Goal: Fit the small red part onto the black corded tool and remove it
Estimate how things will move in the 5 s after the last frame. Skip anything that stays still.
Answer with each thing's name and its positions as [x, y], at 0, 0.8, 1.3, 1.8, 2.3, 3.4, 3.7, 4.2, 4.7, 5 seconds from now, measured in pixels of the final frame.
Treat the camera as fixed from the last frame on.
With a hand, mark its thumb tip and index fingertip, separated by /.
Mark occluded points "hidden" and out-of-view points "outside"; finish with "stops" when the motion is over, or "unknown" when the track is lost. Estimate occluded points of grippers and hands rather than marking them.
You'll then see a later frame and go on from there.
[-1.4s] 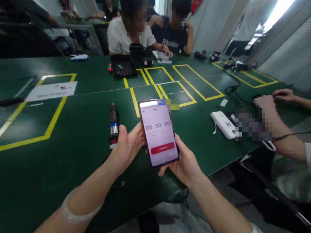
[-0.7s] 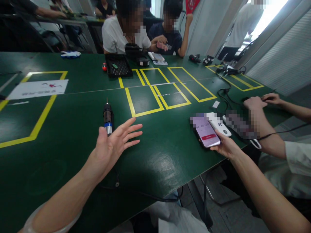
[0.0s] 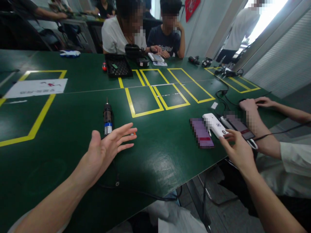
small red part: hidden [131, 135] [131, 136] [124, 133] [124, 134] [117, 139] [117, 139] stops
left hand: [92, 129]/[130, 126] [84, 135]/[109, 127] [115, 146]/[115, 136] [118, 147]/[117, 135] [118, 147]/[117, 136] [117, 146]/[116, 138] [118, 143]/[116, 139] [115, 142]/[114, 139] stops
right hand: [214, 140]/[223, 131] [204, 137]/[215, 123] [137, 136]/[132, 132] [124, 136]/[122, 131] [127, 131]/[129, 131] [121, 141]/[120, 137] [118, 141]/[119, 137] [116, 143]/[116, 138] [117, 145]/[114, 139] [119, 143]/[116, 137]

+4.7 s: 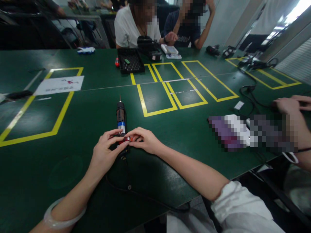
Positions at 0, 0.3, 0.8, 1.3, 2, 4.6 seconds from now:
black corded electric screwdriver: [121, 122] [122, 122] [121, 123] [121, 123] [121, 122] [39, 119]
small red part: [129, 138] [130, 138] [132, 136] [132, 138] [124, 142] [81, 122]
left hand: [127, 143]/[126, 139] [127, 142]/[125, 138] [129, 144]/[126, 134] [130, 144]/[127, 134] [129, 142]/[127, 133] [91, 126]/[91, 119]
right hand: [129, 145]/[126, 139] [131, 143]/[127, 137] [134, 139]/[132, 135] [133, 141]/[130, 140] [134, 144]/[126, 142] [134, 140]/[131, 140]

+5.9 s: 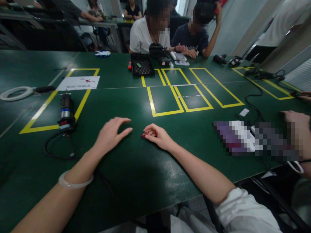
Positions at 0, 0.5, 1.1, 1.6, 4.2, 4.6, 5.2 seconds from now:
black corded electric screwdriver: [67, 111] [68, 112] [128, 118] [143, 121] hidden [67, 114] [67, 114]
small red part: [144, 135] [144, 134] [145, 134] [148, 136] hidden [100, 120] [147, 137]
left hand: [129, 128]/[127, 121] [79, 125]/[69, 116] [133, 137]/[131, 124] [149, 143]/[147, 129] unknown
right hand: [145, 137]/[144, 132] [145, 137]/[144, 134] [146, 136]/[147, 135] [150, 138]/[150, 138] [151, 137]/[149, 138] [151, 137]/[149, 139] [147, 142]/[146, 138]

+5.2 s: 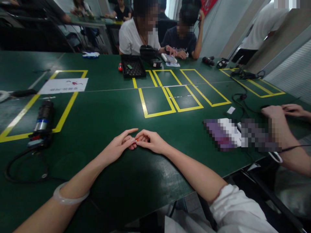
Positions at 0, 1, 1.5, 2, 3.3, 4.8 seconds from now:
black corded electric screwdriver: [43, 120] [43, 120] hidden hidden [113, 130] hidden
small red part: [137, 139] [138, 140] [138, 139] [138, 139] [123, 144] hidden
right hand: [136, 144]/[136, 140] [137, 144]/[137, 140] [139, 143]/[138, 139] [139, 142]/[138, 138] [124, 147]/[124, 147] [136, 142]/[132, 144]

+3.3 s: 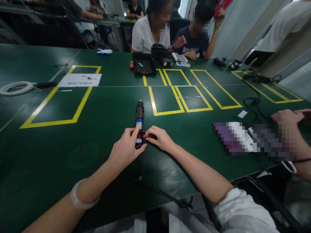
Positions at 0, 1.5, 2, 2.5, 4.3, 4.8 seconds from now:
black corded electric screwdriver: [139, 121] hidden [82, 109] [85, 108] [87, 112] [103, 113]
small red part: [145, 136] hidden [80, 125] [81, 119] [156, 135] [157, 134]
right hand: [146, 138]/[146, 138] [158, 135]/[153, 136] [158, 136]/[154, 137] [157, 136]/[153, 137] [157, 137]/[156, 134] [158, 136]/[158, 133]

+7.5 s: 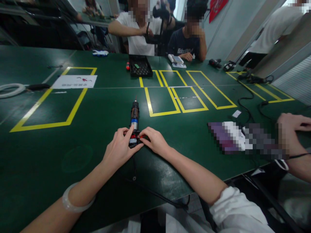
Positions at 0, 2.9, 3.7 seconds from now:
black corded electric screwdriver: [135, 122] [71, 114] [71, 114]
small red part: [139, 137] [78, 119] [143, 136]
left hand: [140, 143]/[134, 126] [81, 123]/[78, 118] [141, 134]/[142, 137]
right hand: [140, 139]/[138, 139] [148, 139]/[144, 137] [143, 140]/[144, 136]

